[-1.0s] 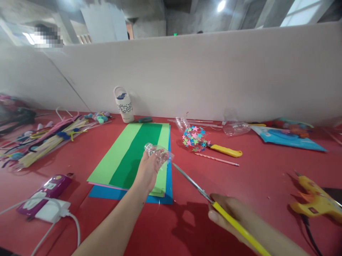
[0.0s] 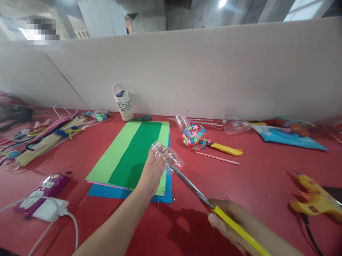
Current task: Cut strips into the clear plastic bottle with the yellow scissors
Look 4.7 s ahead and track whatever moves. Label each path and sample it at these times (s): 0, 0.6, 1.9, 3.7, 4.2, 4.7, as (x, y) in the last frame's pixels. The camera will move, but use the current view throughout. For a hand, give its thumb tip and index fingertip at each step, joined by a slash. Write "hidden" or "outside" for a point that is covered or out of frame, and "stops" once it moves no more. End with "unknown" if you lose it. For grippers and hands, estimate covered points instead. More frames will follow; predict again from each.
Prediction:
clear plastic bottle top: (168, 156) (167, 155) (167, 156) (172, 160) stops
left hand: (169, 150)/(164, 148) (168, 151)/(162, 148) (168, 151)/(161, 147) (172, 155)/(165, 150) (172, 159)/(168, 152) (172, 158)/(169, 152)
right hand: (202, 211)/(222, 226) (201, 213)/(222, 223) (195, 213)/(219, 220) (194, 210)/(218, 219) (203, 209)/(215, 221) (201, 209)/(215, 223)

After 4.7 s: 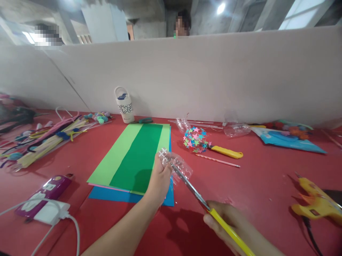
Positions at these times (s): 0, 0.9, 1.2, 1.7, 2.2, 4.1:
left hand: (174, 161)/(171, 155) (176, 160)/(172, 157) (174, 162)/(171, 158) (174, 163)/(170, 156) (174, 162)/(172, 158) (176, 165)/(174, 162)
right hand: (203, 212)/(217, 226) (206, 210)/(216, 226) (195, 211)/(216, 224) (203, 210)/(216, 226) (204, 211)/(216, 227) (199, 209)/(218, 224)

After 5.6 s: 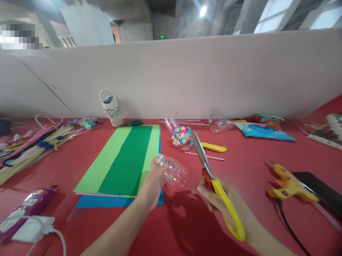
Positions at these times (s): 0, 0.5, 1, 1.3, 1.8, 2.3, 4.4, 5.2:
clear plastic bottle top: (172, 171) (179, 176) (176, 176) (180, 177) (181, 176) (176, 176) (175, 175) (173, 175)
yellow-handled scissors: (213, 181) (210, 182) (208, 183) (210, 186) (207, 192) (212, 186) (205, 200) (208, 195)
left hand: (168, 163)/(165, 159) (176, 169)/(171, 163) (174, 169)/(166, 163) (179, 171)/(173, 166) (186, 180)/(177, 166) (177, 175)/(169, 166) (183, 177)/(176, 169) (178, 174)/(175, 172)

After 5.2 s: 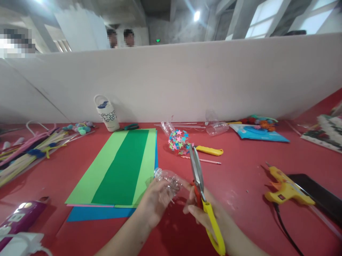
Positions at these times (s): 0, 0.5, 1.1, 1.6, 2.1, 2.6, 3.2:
clear plastic bottle top: (169, 181) (170, 183) (149, 166) stops
yellow-handled scissors: (205, 202) (195, 204) (205, 212) (197, 212) stops
left hand: (174, 181)/(171, 179) (176, 181)/(172, 178) (150, 162)/(146, 160) (154, 162)/(150, 161) (155, 163)/(150, 161) (154, 161)/(149, 160) (153, 159)/(149, 160)
right hand: (188, 205)/(191, 202) (184, 214)/(186, 207) (200, 227)/(209, 230) (190, 218)/(205, 228) (191, 216)/(204, 228) (185, 221)/(206, 228) (183, 220)/(205, 226)

